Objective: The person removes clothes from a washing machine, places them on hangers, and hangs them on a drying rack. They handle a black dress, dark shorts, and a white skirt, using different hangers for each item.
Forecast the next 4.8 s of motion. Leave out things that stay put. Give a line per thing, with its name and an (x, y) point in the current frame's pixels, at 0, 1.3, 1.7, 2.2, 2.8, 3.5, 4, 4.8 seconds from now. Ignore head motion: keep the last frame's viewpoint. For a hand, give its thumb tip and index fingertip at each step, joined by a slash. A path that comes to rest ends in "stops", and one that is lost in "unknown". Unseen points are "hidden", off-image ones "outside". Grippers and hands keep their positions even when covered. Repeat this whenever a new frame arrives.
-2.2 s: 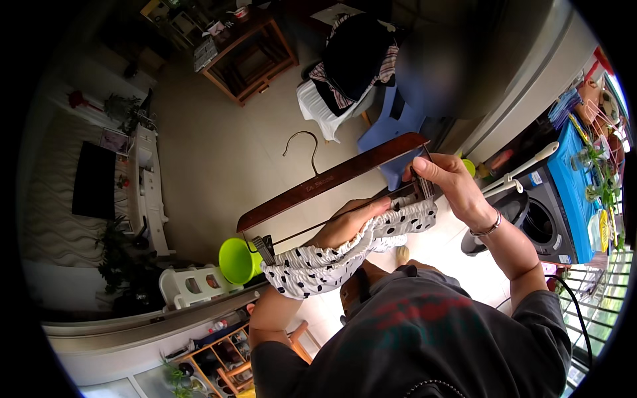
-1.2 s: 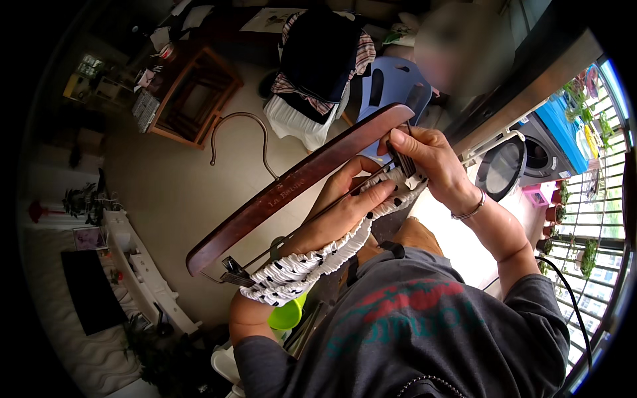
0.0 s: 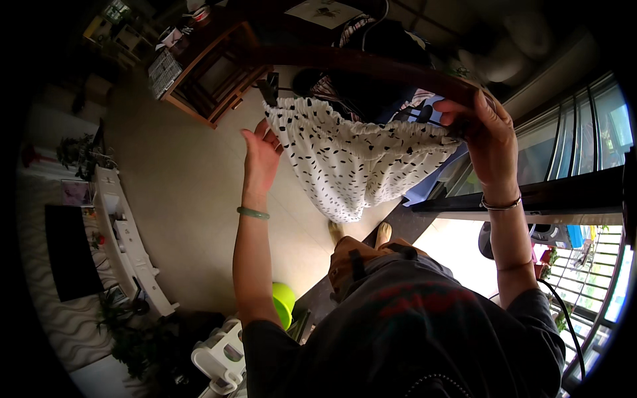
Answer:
dark wooden clip hanger: (366, 64) (397, 13) (425, 45) (431, 59) hidden hidden hidden hidden
white polka-dot skirt: (356, 164) (359, 77) (369, 90) (368, 95) (366, 123) stops
left hand: (258, 124)/(282, 115) (335, 81)/(325, 80) (379, 80)/(369, 79) (382, 88)/(376, 88) (416, 152)/(432, 151) (521, 264)/(525, 269) (532, 261)/(534, 262) (525, 234)/(526, 232)
right hand: (483, 92)/(451, 82) (442, 41)/(429, 38) (450, 70)/(441, 67) (452, 78)/(442, 81) (486, 205)/(470, 179) (520, 310)/(525, 293) (535, 289)/(534, 275) (528, 218)/(527, 216)

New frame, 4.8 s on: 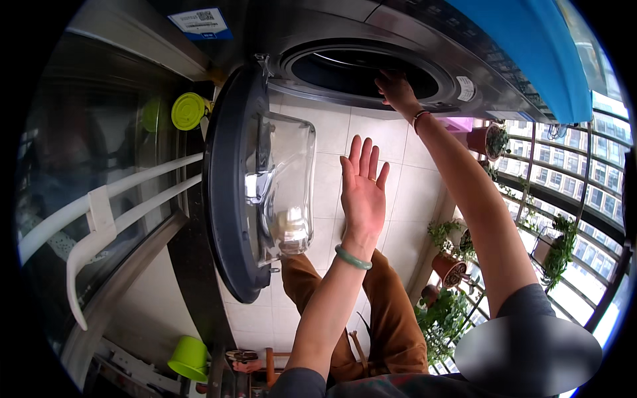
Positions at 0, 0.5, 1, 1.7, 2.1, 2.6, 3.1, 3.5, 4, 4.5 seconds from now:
black garment: hidden hidden (383, 123) (444, 241) (430, 286) outside hidden hidden hidden hidden
left hand: (341, 158)/(358, 138) (339, 133)/(350, 117) (400, 155)/(394, 138) (327, 222)/(342, 204) (445, 339)/(458, 306) outside unknown
right hand: (376, 78)/(377, 70) (394, 75)/(382, 78) (439, 198)/(420, 214) (453, 311)/(457, 309) (447, 289)/(430, 268) (551, 393)/outside unknown

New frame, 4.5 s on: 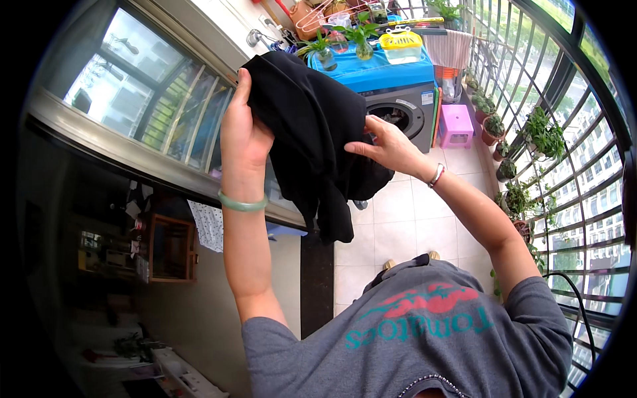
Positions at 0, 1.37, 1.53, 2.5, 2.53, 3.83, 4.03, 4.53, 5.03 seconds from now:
black garment: (317, 139) (330, 147) (360, 139) (349, 145) (351, 145) (380, 127) (363, 135) (357, 141) (340, 139)
left hand: (244, 69)/(267, 64) (296, 86)/(319, 78) (314, 81)/(334, 73) (256, 82)/(264, 82) (261, 82)/(260, 79) (268, 90)/(278, 95) (265, 63)/(273, 68) (241, 80)/(252, 78) (294, 96)/(311, 88)
right hand: (350, 148)/(355, 125) (398, 133)/(382, 89) (404, 94)/(390, 90) (370, 45)/(361, 53) (369, 44)/(361, 52) (445, 38)/(429, 38) (413, 56)/(411, 47) (369, 29)/(356, 31) (302, 55)/(294, 47)

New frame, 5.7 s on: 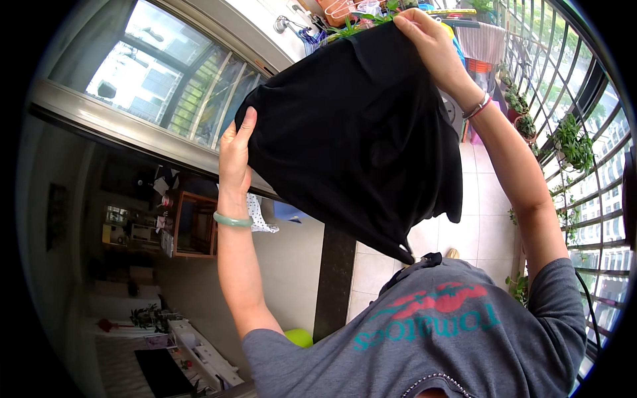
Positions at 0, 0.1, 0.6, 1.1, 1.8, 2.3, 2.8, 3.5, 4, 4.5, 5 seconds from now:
black garment: (356, 134) (357, 131) (376, 131) (385, 127) (391, 122) (382, 136) (394, 136) (406, 136) (368, 136) (303, 160) (330, 152)
left hand: (247, 109)/(260, 102) (244, 112)/(254, 106) (334, 128)/(309, 91) (301, 111)/(298, 102) (362, 127)/(363, 115) (388, 109)/(386, 112) (382, 109)/(389, 114) (312, 125)/(309, 113) (236, 106)/(233, 117) (178, 74)/(192, 64) (161, 120)/(164, 115)
right hand: (397, 19)/(393, 23) (396, 8)/(392, 14) outside/(326, 9) outside/(335, 6) outside/(311, 4) (279, 22)/(284, 30) (332, 39)/(331, 47) outside (383, 41)/(368, 43) (360, 149)/(359, 134) (379, 58)/(376, 68)

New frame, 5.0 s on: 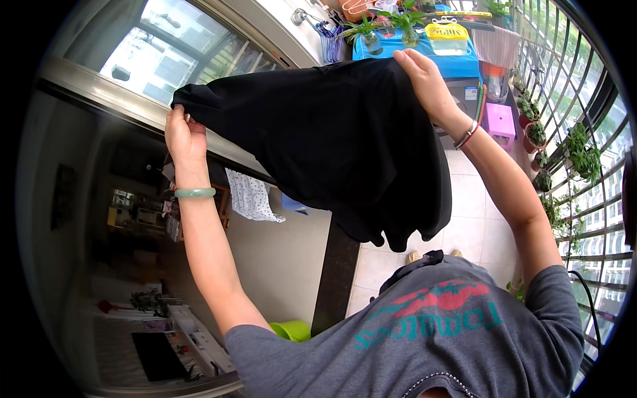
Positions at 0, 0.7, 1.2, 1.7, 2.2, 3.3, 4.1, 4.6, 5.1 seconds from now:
black garment: (343, 139) (415, 114) (354, 140) (370, 119) (358, 143) (379, 167) (377, 142) (367, 143) (382, 146)
left hand: (180, 100)/(183, 95) (290, 108)/(303, 106) (266, 33)/(291, 35) (321, 121)/(313, 104) (297, 55)/(316, 53) (339, 100)/(343, 98) (286, 89)/(296, 87) (282, 85)/(301, 76) (313, 105)/(314, 101)
right hand: (395, 52)/(391, 61) outside (354, 98)/(365, 88) (382, 19)/(375, 22) (361, 126)/(369, 114) (357, 125)/(359, 108) (393, 95)/(383, 102) (374, 111)/(385, 104) (420, 66)/(417, 66)

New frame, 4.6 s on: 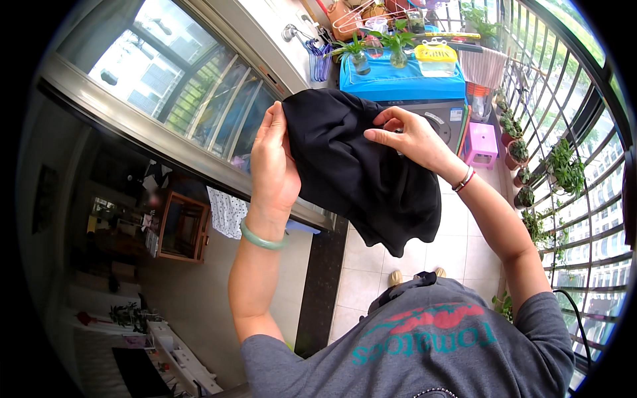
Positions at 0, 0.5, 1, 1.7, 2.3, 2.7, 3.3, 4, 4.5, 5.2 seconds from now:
black garment: (360, 169) (376, 173) (365, 170) (369, 172) (380, 191) (359, 196) (356, 193) (346, 170) (321, 166) (309, 166)
left hand: (275, 105)/(295, 96) (306, 129)/(305, 123) (303, 119)/(319, 117) (293, 122)/(293, 118) (288, 128)/(310, 127) (287, 139)/(311, 133) (265, 142)/(279, 136) (306, 149)/(312, 146) (239, 119)/(259, 113) (204, 126)/(226, 118)
right hand: (368, 135)/(378, 127) (418, 91)/(415, 91) (390, 124)/(381, 110) (389, 87)/(380, 92) (382, 144)/(376, 152) (373, 155)/(372, 161) (369, 128)/(373, 141) (361, 88)/(342, 83) (397, 208)/(394, 219) (405, 204)/(396, 209)

